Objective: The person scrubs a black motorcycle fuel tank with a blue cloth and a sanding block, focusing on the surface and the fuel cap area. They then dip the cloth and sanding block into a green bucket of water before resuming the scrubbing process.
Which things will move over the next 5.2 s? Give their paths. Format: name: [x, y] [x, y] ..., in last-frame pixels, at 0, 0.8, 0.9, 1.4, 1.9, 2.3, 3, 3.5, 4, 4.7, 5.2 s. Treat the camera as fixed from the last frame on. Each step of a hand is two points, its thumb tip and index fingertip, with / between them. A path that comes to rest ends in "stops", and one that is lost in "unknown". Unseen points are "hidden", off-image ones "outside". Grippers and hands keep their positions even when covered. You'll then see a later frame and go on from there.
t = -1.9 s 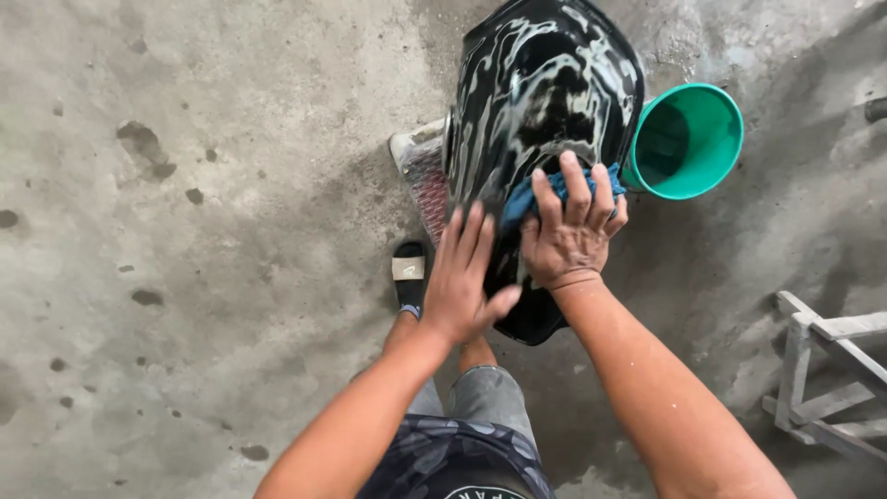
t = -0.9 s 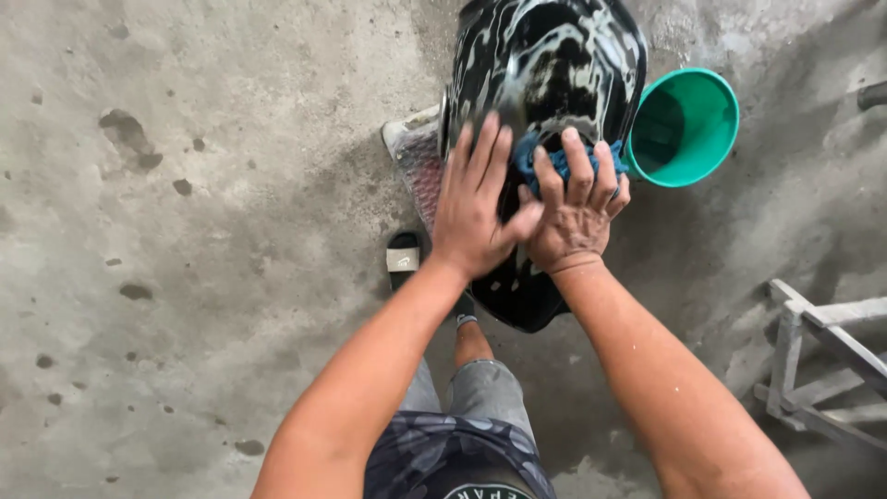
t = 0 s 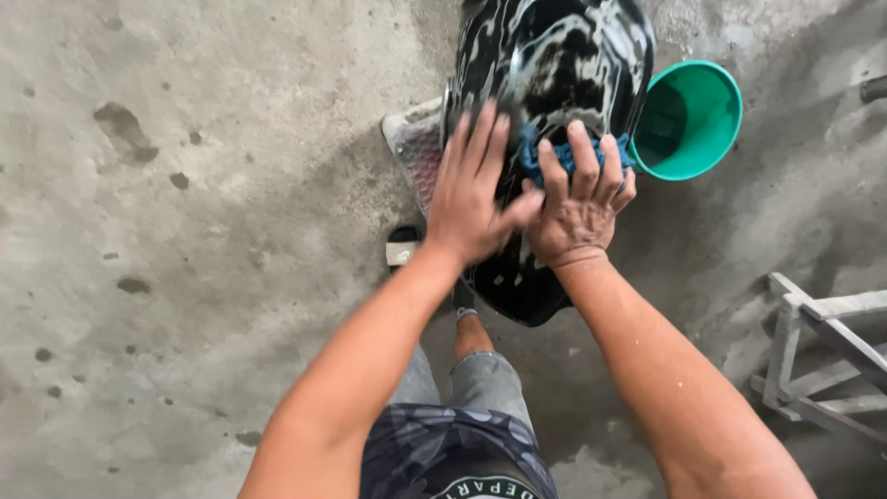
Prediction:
dark gray sanding block: [496, 114] [468, 205] [473, 196] [468, 192] [471, 197] [479, 206] [496, 167] [478, 187] [472, 189] [511, 87] [503, 71]
left hand: [538, 198]/[500, 116] [512, 274]/[483, 203] [513, 270]/[489, 199] [510, 267]/[481, 195] [519, 271]/[487, 200] [513, 276]/[485, 206] [534, 240]/[506, 171] [520, 254]/[492, 183] [513, 257]/[484, 188] [552, 181]/[518, 97] [553, 160]/[514, 71]
right hand: [532, 183]/[545, 147] [549, 170]/[579, 136] [549, 167]/[585, 134] [560, 163]/[578, 126] [557, 167]/[572, 123] stops

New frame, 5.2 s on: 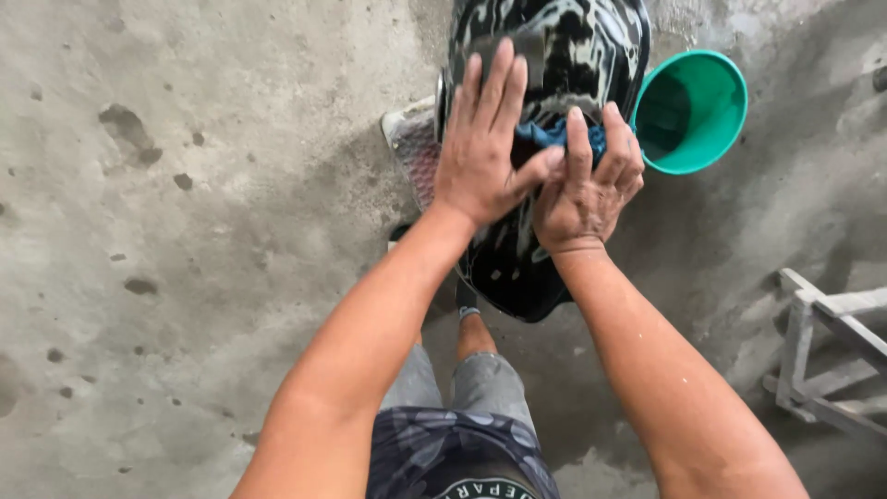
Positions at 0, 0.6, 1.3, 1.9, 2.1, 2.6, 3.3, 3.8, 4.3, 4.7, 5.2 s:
blue cloth: [571, 137] [567, 143] [470, 186] [475, 192] [448, 210] [469, 212] [605, 105] [585, 108] [571, 115] [566, 126] [563, 119]
dark gray sanding block: [506, 60] [472, 186] hidden hidden hidden hidden [456, 206] [457, 237] [496, 213] [493, 34] [497, 41]
left hand: [559, 153]/[517, 59] [499, 224]/[476, 177] [477, 248]/[444, 213] [475, 246]/[439, 219] [477, 245]/[437, 217] [476, 243]/[438, 214] [474, 213]/[436, 179] [470, 244]/[437, 212] [530, 263]/[491, 210] [541, 115]/[483, 33] [542, 100]/[485, 17]
right hand: [560, 162]/[575, 114] [568, 149]/[581, 106] [469, 234]/[443, 197] [466, 246]/[443, 211] [485, 237]/[457, 209] [480, 254]/[448, 223] [578, 123]/[640, 101] [577, 129]/[616, 103] [551, 149]/[579, 101] [518, 162]/[576, 105] [526, 156]/[571, 108]

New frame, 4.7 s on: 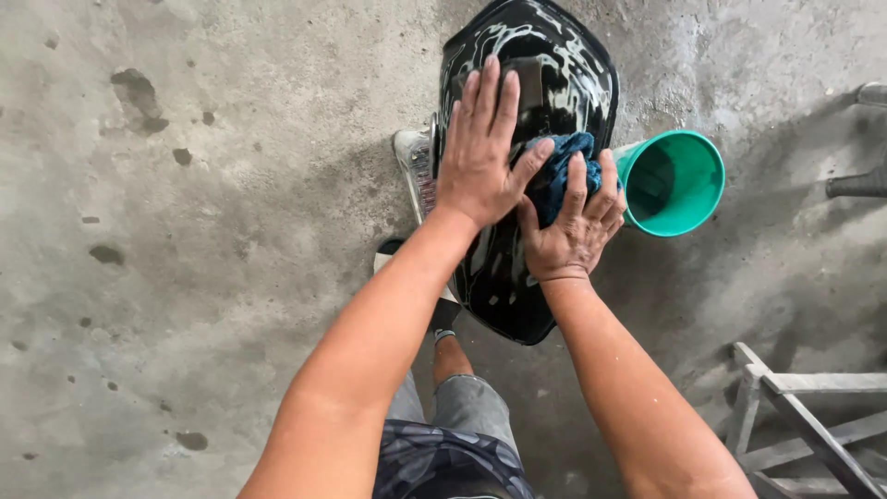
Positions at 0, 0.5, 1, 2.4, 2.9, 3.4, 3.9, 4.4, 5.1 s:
blue cloth: [565, 172] [563, 166] [564, 166] [563, 182] [564, 181] [569, 184] [567, 189] stops
dark gray sanding block: [516, 83] [517, 90] [514, 106] [516, 170] [529, 137] [535, 104] [539, 77] [540, 76] [518, 198]
left hand: [546, 158]/[507, 81] [548, 146]/[511, 68] [548, 161]/[509, 88] [539, 234]/[510, 160] [553, 200]/[522, 122] [556, 169]/[523, 87] [568, 148]/[534, 62] [571, 145]/[533, 62] [543, 253]/[515, 186]
right hand: [519, 196]/[576, 155] [525, 193]/[572, 157] [522, 196]/[570, 157] [527, 201]/[572, 166] [530, 205]/[572, 167] [524, 206]/[570, 167] [522, 208]/[565, 170] stops

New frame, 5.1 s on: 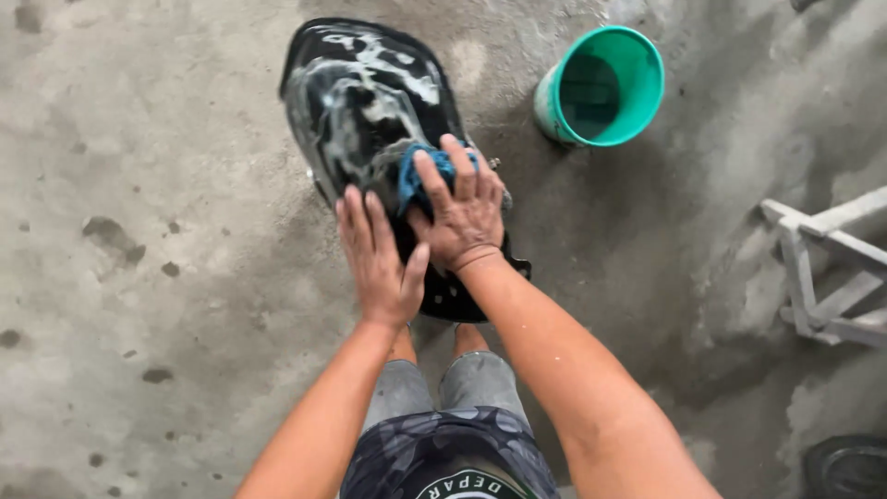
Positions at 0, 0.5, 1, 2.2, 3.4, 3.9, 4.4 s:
blue cloth: [430, 172] [438, 163] [444, 171] [452, 170] [439, 168] [439, 174] [446, 181]
dark gray sanding block: [377, 201] [384, 169] [389, 188] [366, 121] [335, 54] [318, 91] [342, 93]
left hand: [427, 241]/[371, 190] [431, 225]/[375, 166] [446, 242]/[388, 186] [421, 173]/[356, 110] [397, 100]/[334, 47] [389, 126]/[315, 77] [409, 151]/[344, 91]
right hand: [411, 207]/[418, 153] [416, 194]/[443, 139] [427, 206]/[437, 155] [427, 205]/[442, 154] [425, 202]/[440, 156] [425, 204]/[440, 160] [425, 211]/[442, 167]

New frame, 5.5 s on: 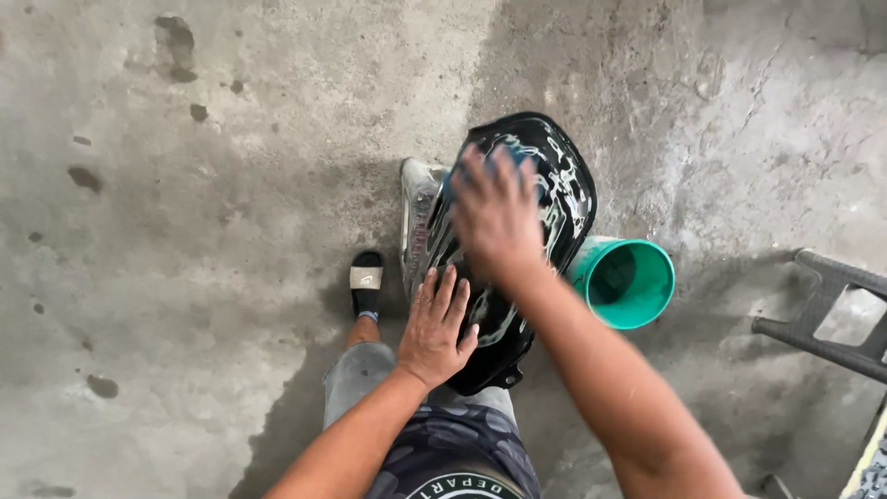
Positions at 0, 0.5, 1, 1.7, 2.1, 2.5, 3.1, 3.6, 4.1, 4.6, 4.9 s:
blue cloth: [492, 166] [527, 144] [503, 293] [525, 348] [534, 409] [517, 320] [551, 178] [487, 303] [579, 164] [528, 301] [594, 228]
dark gray sanding block: [455, 277] [468, 277] [463, 287] [456, 301] [479, 289] [458, 306] [428, 330] [406, 293] [417, 292] [435, 286] [446, 282]
left hand: [474, 327]/[464, 278] [467, 314]/[466, 276] [451, 322]/[468, 300] [446, 305]/[461, 284] [470, 290]/[482, 268] [502, 316]/[515, 308] [420, 335]/[428, 315] [399, 301]/[403, 280] [409, 298]/[414, 276] [433, 263]/[435, 236] [439, 298]/[443, 269]
right hand: [454, 213]/[456, 171] [512, 178]/[520, 143] [500, 326]/[497, 294] [520, 353]/[540, 330] [548, 426]/[553, 405] [511, 341]/[541, 313] [524, 213]/[541, 176] [473, 358]/[473, 321] [549, 187]/[606, 155] [494, 327]/[532, 298] [558, 241]/[614, 226]

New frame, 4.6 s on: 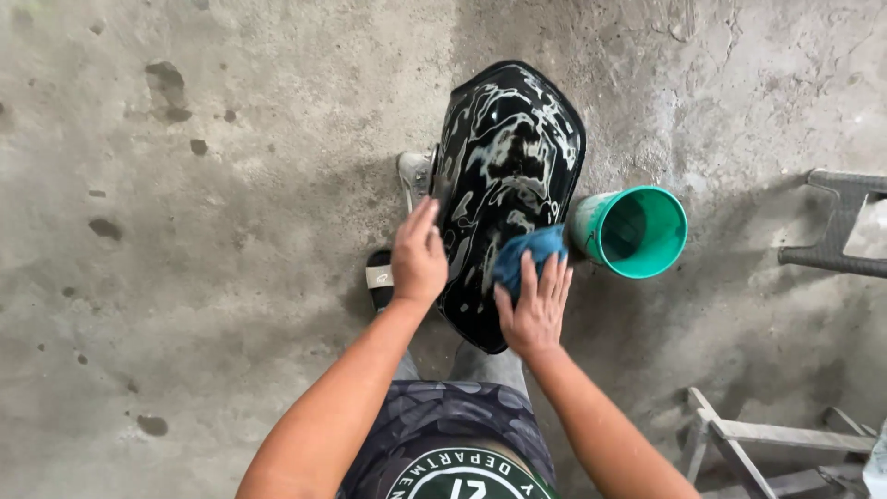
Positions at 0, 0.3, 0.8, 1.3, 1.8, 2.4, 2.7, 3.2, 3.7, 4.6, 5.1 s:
black motorcycle fuel tank: [504, 201] [504, 201] [504, 201] [524, 202] [519, 207] [442, 227] [426, 222] [454, 232] [456, 274] [453, 273] [452, 251]
blue cloth: [528, 256] [582, 174] [570, 231] [579, 238] [585, 239] [539, 211] [523, 194] hidden hidden hidden hidden
dark gray sanding block: [436, 256] [446, 251] [438, 227] [427, 226] [419, 225] [414, 285] [409, 291] [443, 307] [430, 358] [441, 349] [436, 333]
left hand: [430, 231]/[429, 204] [441, 267]/[442, 238] [442, 234]/[448, 232] [443, 206]/[454, 199] [424, 194]/[455, 202] [417, 251]/[344, 226] [413, 248]/[326, 221] [451, 276]/[364, 235] [433, 311]/[370, 267] [443, 317]/[379, 286] [439, 303]/[373, 273]
right hand: [498, 288]/[530, 252] [549, 193]/[602, 169] [525, 249]/[576, 226] [551, 240]/[599, 226] [563, 239]/[599, 226] [541, 218]/[515, 211] [523, 200]/[496, 197] [532, 222]/[518, 224] [533, 256]/[519, 254] [513, 262]/[503, 264] [514, 255]/[508, 257]

